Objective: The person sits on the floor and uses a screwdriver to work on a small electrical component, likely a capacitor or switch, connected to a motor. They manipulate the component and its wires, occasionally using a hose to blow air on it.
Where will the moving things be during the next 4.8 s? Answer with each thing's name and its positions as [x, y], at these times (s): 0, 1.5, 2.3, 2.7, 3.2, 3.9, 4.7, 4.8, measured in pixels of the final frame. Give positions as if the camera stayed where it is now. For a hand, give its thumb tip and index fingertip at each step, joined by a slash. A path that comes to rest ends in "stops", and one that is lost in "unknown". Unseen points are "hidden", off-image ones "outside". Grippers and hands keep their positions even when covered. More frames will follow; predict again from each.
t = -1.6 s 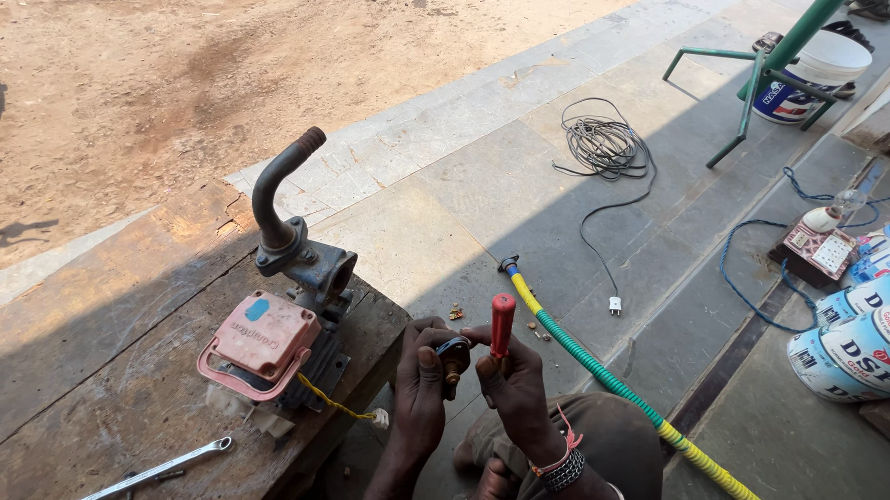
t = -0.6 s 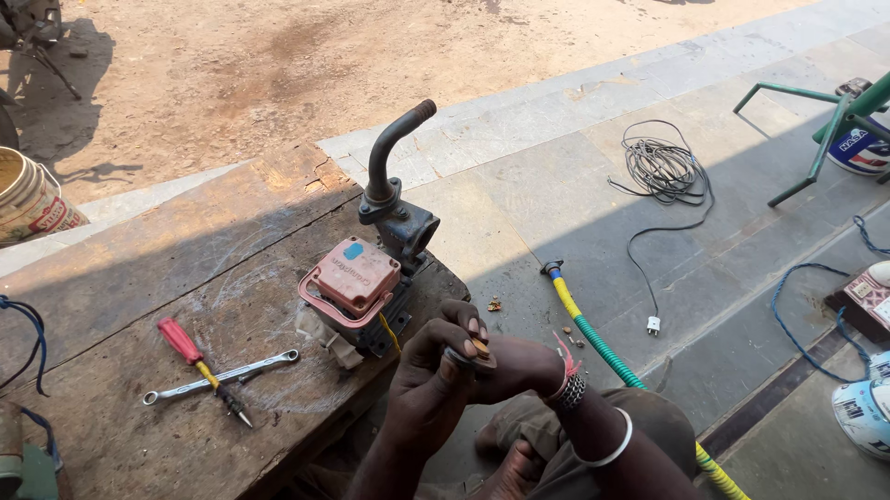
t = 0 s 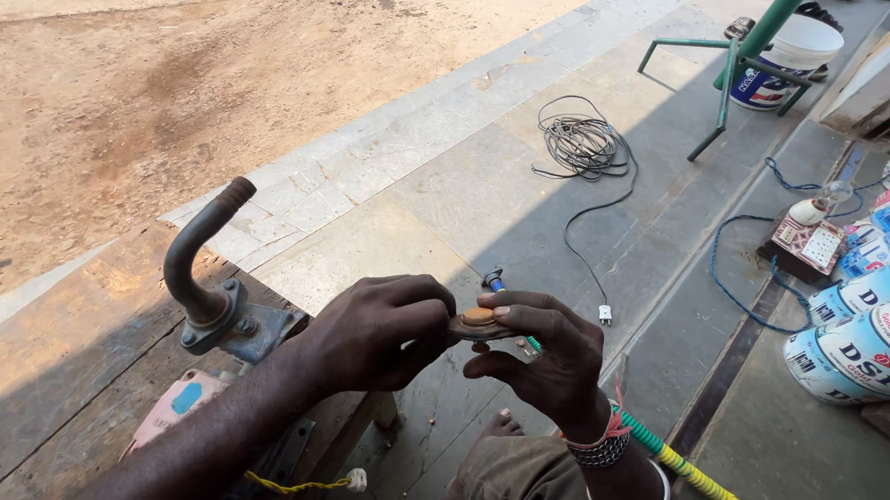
oval black flange valve with brass centre: [480, 326] [495, 366] [472, 296] [450, 353] [435, 381] [434, 370] [453, 343] [445, 343]
left hand: [450, 340]/[438, 329] [456, 374]/[457, 367] [460, 307]/[442, 293] [457, 380]/[428, 353] [433, 399]/[414, 378] outside outside outside
right hand: [476, 375]/[504, 316] [540, 371]/[535, 338] [488, 304]/[500, 301] [467, 347]/[485, 342] [452, 378]/[471, 374] [443, 368]/[462, 364] [466, 349]/[485, 347] [466, 346]/[485, 344]

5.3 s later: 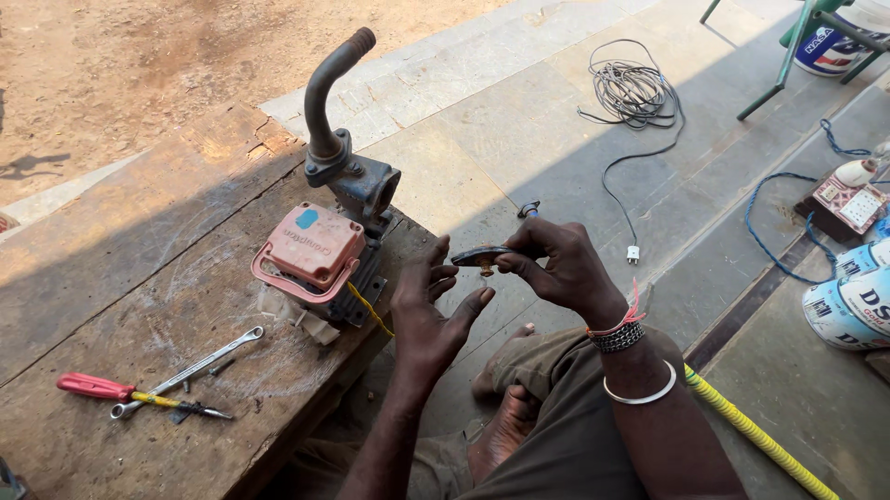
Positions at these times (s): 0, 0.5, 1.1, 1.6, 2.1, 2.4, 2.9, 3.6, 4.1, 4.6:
oval black flange valve with brass centre: [483, 257] [472, 261] [504, 252] [482, 274] [452, 343] [435, 392] [457, 288] [463, 273] stops
left hand: [487, 289]/[450, 239] [469, 274]/[458, 245] [496, 264]/[479, 246] [473, 283]/[455, 266] [455, 361]/[449, 324] [427, 399]/[430, 367] [460, 312]/[441, 279] [458, 284]/[447, 269] stops
right hand: [499, 257]/[512, 249] [489, 261]/[508, 247] [521, 258]/[537, 247] [497, 278]/[512, 266] [466, 350]/[480, 337] [454, 406]/[472, 383] [467, 294]/[469, 283] [482, 274]/[483, 277] stops

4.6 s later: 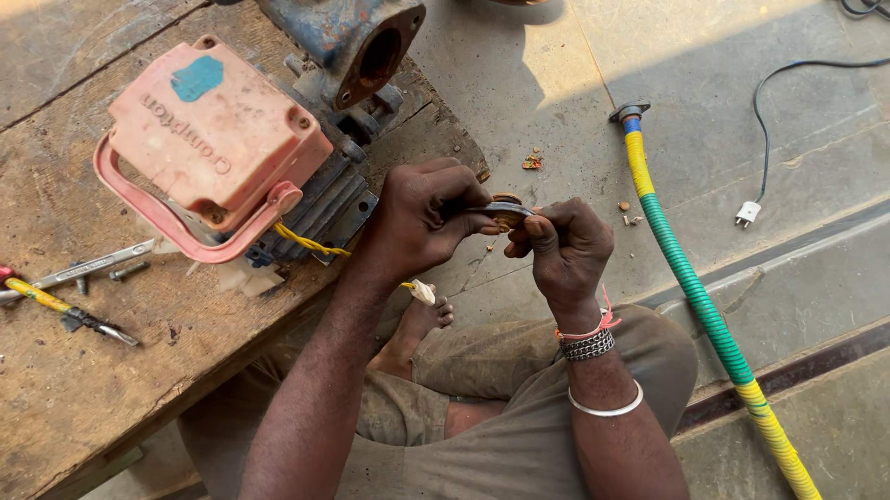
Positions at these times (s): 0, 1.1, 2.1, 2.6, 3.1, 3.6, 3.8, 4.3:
oval black flange valve with brass centre: [506, 211] [145, 372] [227, 350] [226, 355] [206, 366] [211, 388] [211, 401] [185, 385]
left hand: [499, 227]/[480, 203] [143, 412]/[95, 376] [187, 402]/[143, 386] [184, 406]/[138, 390] [224, 415]/[107, 356] [222, 394]/[142, 413] [213, 395]/[146, 425] [159, 399]/[101, 417]
right hand: [533, 221]/[536, 225] [173, 350]/[212, 338] [271, 341]/[291, 302] [269, 334]/[285, 309] [277, 343]/[258, 330] [255, 370]/[221, 380] [247, 390]/[209, 401] [235, 401]/[218, 370]

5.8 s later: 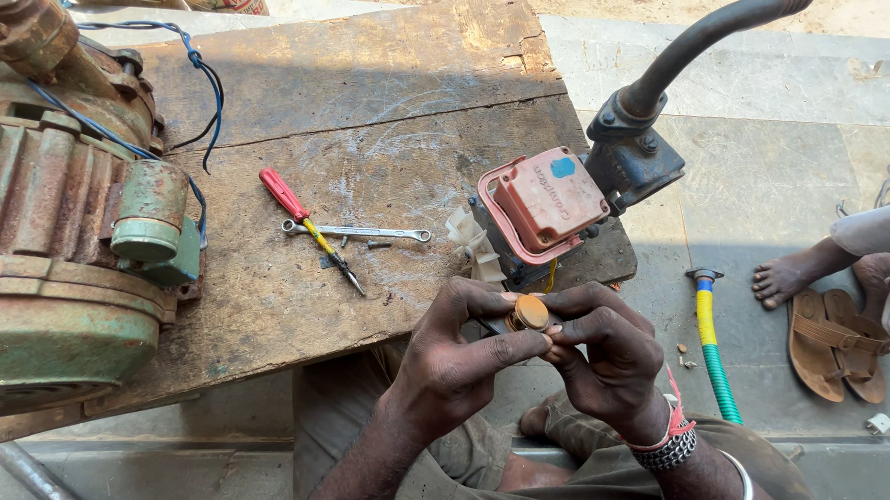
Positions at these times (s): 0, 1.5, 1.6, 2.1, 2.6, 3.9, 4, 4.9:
oval black flange valve with brass centre: [528, 317] [521, 324] [519, 327] [518, 329] [510, 332] [535, 320] stops
left hand: [513, 342]/[542, 338] [490, 343]/[504, 298] [489, 342]/[504, 300] [493, 339]/[502, 311] [488, 343]/[481, 330] [520, 353]/[509, 288] [523, 359]/[514, 284] [540, 363]/[525, 291]
right hand: [539, 347]/[554, 333] [542, 344]/[557, 318] [541, 345]/[557, 322] [530, 345]/[547, 333] [529, 347]/[538, 330] [571, 327]/[579, 324] [573, 329]/[578, 326] [551, 351]/[563, 304]

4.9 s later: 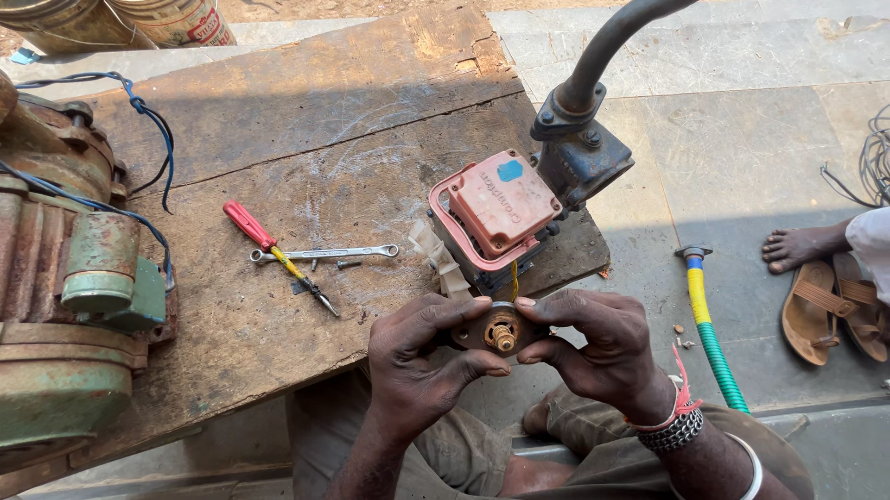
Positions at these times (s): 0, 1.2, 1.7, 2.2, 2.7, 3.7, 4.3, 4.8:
oval black flange valve with brass centre: [501, 331] [505, 309] [488, 313] [479, 316] [483, 313] [487, 313] [453, 289] [513, 210]
left hand: [506, 371]/[483, 300] [493, 341]/[486, 294] [482, 333]/[468, 297] [508, 359]/[468, 296] [451, 342]/[468, 292] [477, 331]/[477, 286] [452, 304]/[441, 262] [511, 219]/[498, 189]
right hand: [518, 357]/[524, 309] [526, 326]/[535, 301] [507, 326]/[514, 303] [511, 335]/[514, 310] [510, 331]/[515, 307] [505, 336]/[511, 306] [594, 225]/[598, 186] [596, 234]/[613, 216]

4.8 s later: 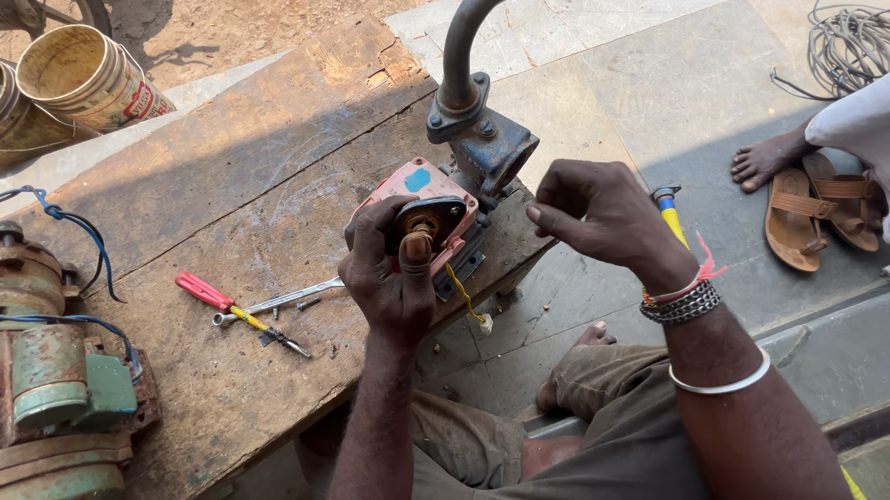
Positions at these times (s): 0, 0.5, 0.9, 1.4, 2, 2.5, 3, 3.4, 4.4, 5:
oval black flange valve with brass centre: [424, 222] [424, 223] [423, 231] [428, 240] [427, 230] [433, 226] [405, 226] [420, 222] [461, 342] [467, 352]
left hand: [419, 234]/[407, 204] [417, 239]/[402, 207] [415, 247]/[403, 215] [430, 257]/[410, 215] [428, 249]/[409, 207] [427, 237]/[416, 205] [387, 233]/[392, 203] [423, 229]/[406, 194] [444, 354]/[436, 327] [457, 357]/[453, 338]
right hand: [531, 216]/[544, 193] [522, 235]/[525, 191] [518, 240]/[518, 184] [532, 199]/[544, 184] [579, 112]/[527, 133] [521, 152]/[552, 73] [536, 262]/[512, 219] [537, 136]/[540, 93] [490, 335]/[484, 323] [497, 348]/[494, 338]

